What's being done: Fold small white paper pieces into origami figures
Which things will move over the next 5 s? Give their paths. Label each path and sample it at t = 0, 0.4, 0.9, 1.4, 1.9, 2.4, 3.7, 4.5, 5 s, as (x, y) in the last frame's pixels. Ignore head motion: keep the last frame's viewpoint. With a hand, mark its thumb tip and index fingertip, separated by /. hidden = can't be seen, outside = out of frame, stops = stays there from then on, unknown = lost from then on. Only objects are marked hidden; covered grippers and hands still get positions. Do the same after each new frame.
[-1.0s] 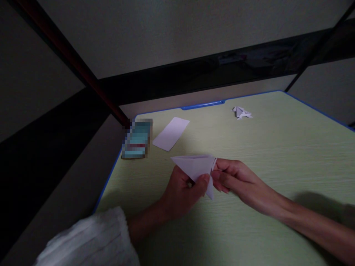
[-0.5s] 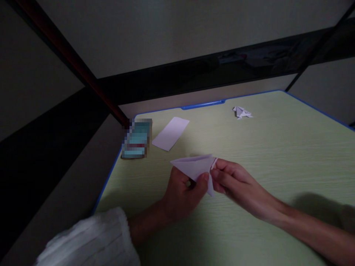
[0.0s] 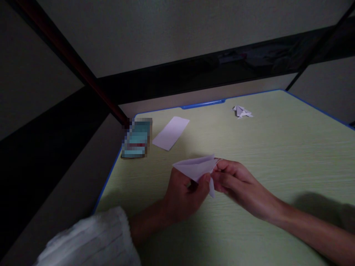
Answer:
creased white origami paper: (198, 168) (199, 163) (198, 162) (197, 162) (196, 160) (197, 164) (193, 160) stops
thin white paper strip: (216, 161) (216, 162) (216, 162) (214, 166) (212, 167) (216, 170) (213, 160) (222, 167) (216, 162)
left hand: (208, 176)/(212, 187) (212, 176)/(209, 192) (209, 173)/(203, 193) (209, 172)/(203, 195) (207, 170)/(201, 192) (213, 178)/(212, 192) (207, 172)/(202, 187) (212, 177)/(209, 189) (212, 178)/(210, 189)
right hand: (209, 178)/(213, 184) (209, 176)/(210, 185) (207, 175)/(211, 183) (206, 175)/(214, 187) (208, 174)/(214, 187) (211, 176)/(213, 189) (208, 173)/(218, 185) (207, 169)/(214, 186) (209, 173)/(220, 188)

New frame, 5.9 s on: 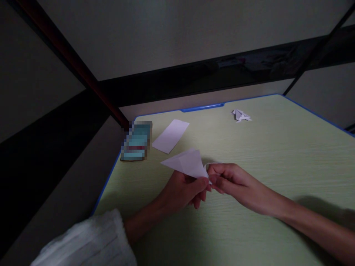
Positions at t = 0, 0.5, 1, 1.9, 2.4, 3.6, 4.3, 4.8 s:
creased white origami paper: (187, 163) (186, 166) (186, 164) (184, 165) (183, 167) (185, 164) (199, 173) (208, 176)
thin white paper strip: (210, 165) (216, 163) (216, 166) (206, 165) (213, 162) (239, 110) hidden hidden
left hand: (209, 181)/(207, 191) (207, 181)/(204, 196) (208, 181)/(208, 192) (206, 178)/(207, 190) (206, 181)/(204, 194) (206, 181)/(206, 192) (210, 183)/(206, 196) (206, 167)/(203, 179)
right hand: (209, 181)/(218, 193) (205, 178)/(217, 189) (207, 178)/(210, 194) (210, 179)/(218, 190) (208, 180)/(217, 193) (233, 129)/(237, 135) (206, 178)/(215, 187) (208, 168)/(223, 181)

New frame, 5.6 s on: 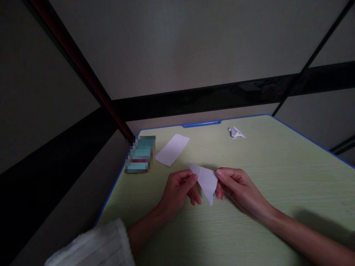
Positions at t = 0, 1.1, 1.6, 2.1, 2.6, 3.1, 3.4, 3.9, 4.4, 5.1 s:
creased white origami paper: (206, 181) (209, 185) (210, 185) (205, 175) (206, 180) (208, 190) (209, 191) (210, 195) (202, 171) (205, 163)
left hand: (201, 175)/(198, 186) (204, 177)/(202, 188) (216, 208)/(210, 185) (198, 172)/(196, 185) (196, 180)/(186, 179) (217, 203)/(204, 202) (218, 206)/(213, 204) (215, 205)/(210, 203) (191, 173)/(193, 185) (191, 172)/(193, 182)
right hand: (215, 172)/(217, 193) (209, 185)/(214, 189) (204, 186)/(218, 193) (210, 179)/(208, 184) (206, 187)/(208, 192) (206, 220)/(216, 212) (205, 218)/(221, 209) (207, 213)/(219, 209) (221, 166)/(224, 176) (218, 162)/(217, 164)

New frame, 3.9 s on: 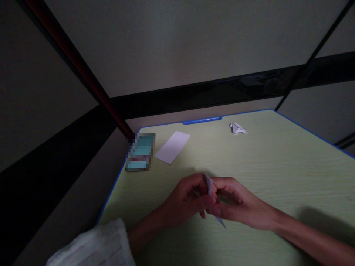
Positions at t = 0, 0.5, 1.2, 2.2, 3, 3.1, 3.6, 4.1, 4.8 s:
creased white origami paper: (211, 192) (203, 168) (206, 160) (216, 173) (209, 189) (208, 190) (206, 192) (210, 205) (215, 207)
left hand: (217, 202)/(211, 200) (192, 170)/(194, 182) (192, 169)/(194, 179) (198, 170)/(199, 174) (199, 174)/(200, 165) (200, 174)/(202, 169) (202, 178)/(198, 176) (205, 187)/(211, 183) (202, 175)/(203, 182)
right hand: (208, 210)/(220, 206) (222, 163)/(226, 172) (219, 158)/(218, 161) (231, 150)/(231, 149) (207, 176)/(210, 180) (207, 175)/(211, 181) (211, 173)/(208, 180) (204, 183)/(208, 186) (204, 183)/(213, 185)

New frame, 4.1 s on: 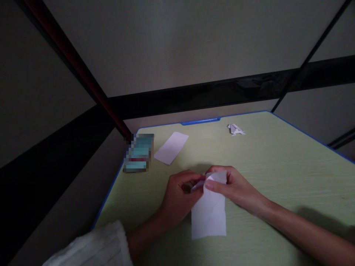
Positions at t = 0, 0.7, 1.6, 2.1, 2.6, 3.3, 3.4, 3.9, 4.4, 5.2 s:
creased white origami paper: (209, 205) (214, 208) (218, 205) (218, 203) (218, 208) (204, 203) (203, 205) (205, 205) (207, 209) (206, 169)
left hand: (204, 188)/(210, 184) (201, 175)/(202, 183) (207, 184)/(207, 175) (204, 182)/(211, 184) (210, 183)/(210, 188) (200, 175)/(203, 177) (203, 178)/(204, 182) (202, 177)/(201, 179) (195, 173)/(194, 185) (200, 179)/(199, 182)
right hand: (203, 184)/(207, 186) (203, 184)/(212, 185) (208, 173)/(210, 182) (209, 185)/(205, 179) (216, 180)/(210, 182) (209, 179)/(204, 188) (208, 178)/(205, 190) (203, 182)/(206, 186) (202, 186)/(214, 175) (215, 168)/(222, 151)

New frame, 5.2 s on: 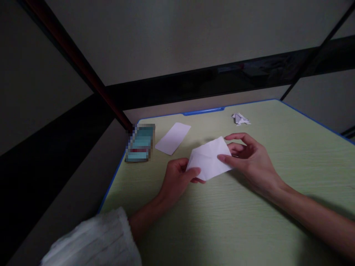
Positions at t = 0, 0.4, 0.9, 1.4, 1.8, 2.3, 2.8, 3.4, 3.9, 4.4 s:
creased white origami paper: (209, 159) (211, 151) (208, 160) (209, 163) (211, 166) (213, 169) (211, 166) (212, 172) (209, 170) (206, 167)
left hand: (203, 168)/(202, 172) (207, 166)/(208, 170) (202, 162)/(200, 165) (200, 163)/(199, 169) (202, 164)/(203, 170) (200, 166)/(208, 166) (199, 164)/(206, 163) (198, 172)/(213, 156) (197, 170)/(203, 157) (188, 170)/(201, 157)
right hand: (219, 157)/(227, 140) (209, 172)/(207, 157) (203, 173)/(216, 181) (203, 167)/(210, 178) (207, 164)/(209, 177) (205, 168)/(210, 181) (203, 172)/(207, 175) (203, 188)/(205, 170) (211, 163)/(211, 158) (207, 175)/(208, 175)

